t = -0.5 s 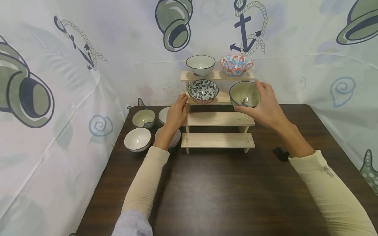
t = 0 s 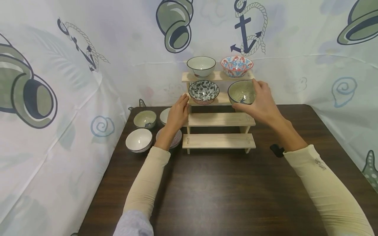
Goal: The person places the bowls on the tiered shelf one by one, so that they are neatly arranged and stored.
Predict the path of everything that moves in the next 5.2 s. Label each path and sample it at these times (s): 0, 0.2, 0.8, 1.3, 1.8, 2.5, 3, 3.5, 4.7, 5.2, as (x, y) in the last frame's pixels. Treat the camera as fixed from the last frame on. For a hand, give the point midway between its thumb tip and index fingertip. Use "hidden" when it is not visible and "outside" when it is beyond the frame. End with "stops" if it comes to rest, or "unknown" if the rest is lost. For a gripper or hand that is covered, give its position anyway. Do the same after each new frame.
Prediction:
olive green bowl with dark rim: (243, 93) (242, 94) (238, 93) stops
right hand: (238, 91) (237, 91) (233, 91) (232, 89) (230, 88) (233, 90) (241, 99) (246, 107) (242, 117) (243, 117)

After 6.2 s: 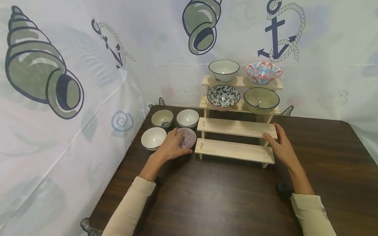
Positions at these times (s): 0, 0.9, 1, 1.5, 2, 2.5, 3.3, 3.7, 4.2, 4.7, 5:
purple striped bowl: (185, 139) (184, 134) (182, 132) (176, 124) (175, 120) (180, 120) (198, 125) (207, 127) (218, 129) (230, 130) (237, 130)
left hand: (183, 140) (178, 133) (176, 131) (170, 123) (171, 119) (176, 120) (193, 125) (202, 127) (211, 130) (223, 131) (230, 130)

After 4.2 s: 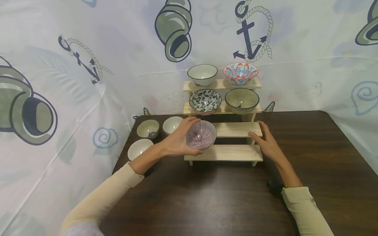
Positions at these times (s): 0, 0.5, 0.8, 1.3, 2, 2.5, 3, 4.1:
purple striped bowl: (201, 134) (213, 135) (219, 134) (229, 133) (238, 131) (241, 130) (243, 128) (244, 126)
left hand: (196, 135) (208, 134) (215, 133) (225, 132) (233, 130) (236, 129) stops

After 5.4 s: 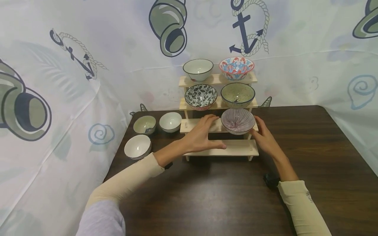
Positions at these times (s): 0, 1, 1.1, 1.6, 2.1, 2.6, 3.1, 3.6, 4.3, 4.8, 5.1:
left hand: (217, 131) (206, 133) (205, 133) (197, 131) (189, 129) (181, 125) (174, 123) (170, 122) stops

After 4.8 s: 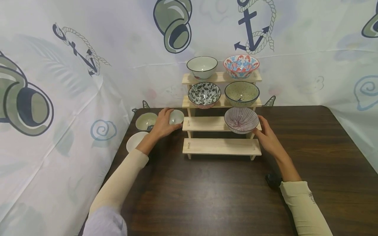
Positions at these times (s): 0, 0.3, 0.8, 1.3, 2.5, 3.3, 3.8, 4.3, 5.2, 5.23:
white bowl with thin dark rim: (174, 118) (174, 118) (174, 118) (173, 117) (164, 115) (160, 116) (159, 116) (161, 115) (162, 120) (162, 120)
left hand: (173, 117) (173, 118) (174, 118) (172, 117) (163, 115) (158, 115) (157, 115) (158, 114) (159, 119) (159, 119)

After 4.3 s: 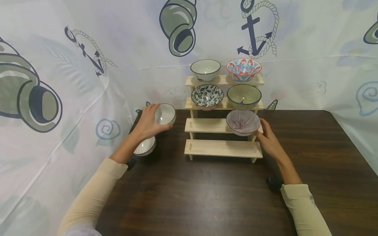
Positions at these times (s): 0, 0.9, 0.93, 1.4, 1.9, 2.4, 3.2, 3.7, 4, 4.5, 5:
white bowl with thin dark rim: (164, 115) (166, 120) (166, 120) (167, 121) (171, 125) (177, 127) (185, 128) (191, 128) (194, 129) (199, 129) (205, 128)
left hand: (162, 114) (163, 119) (163, 119) (164, 120) (168, 123) (175, 125) (183, 127) (190, 128) (193, 128) (198, 130) (203, 129)

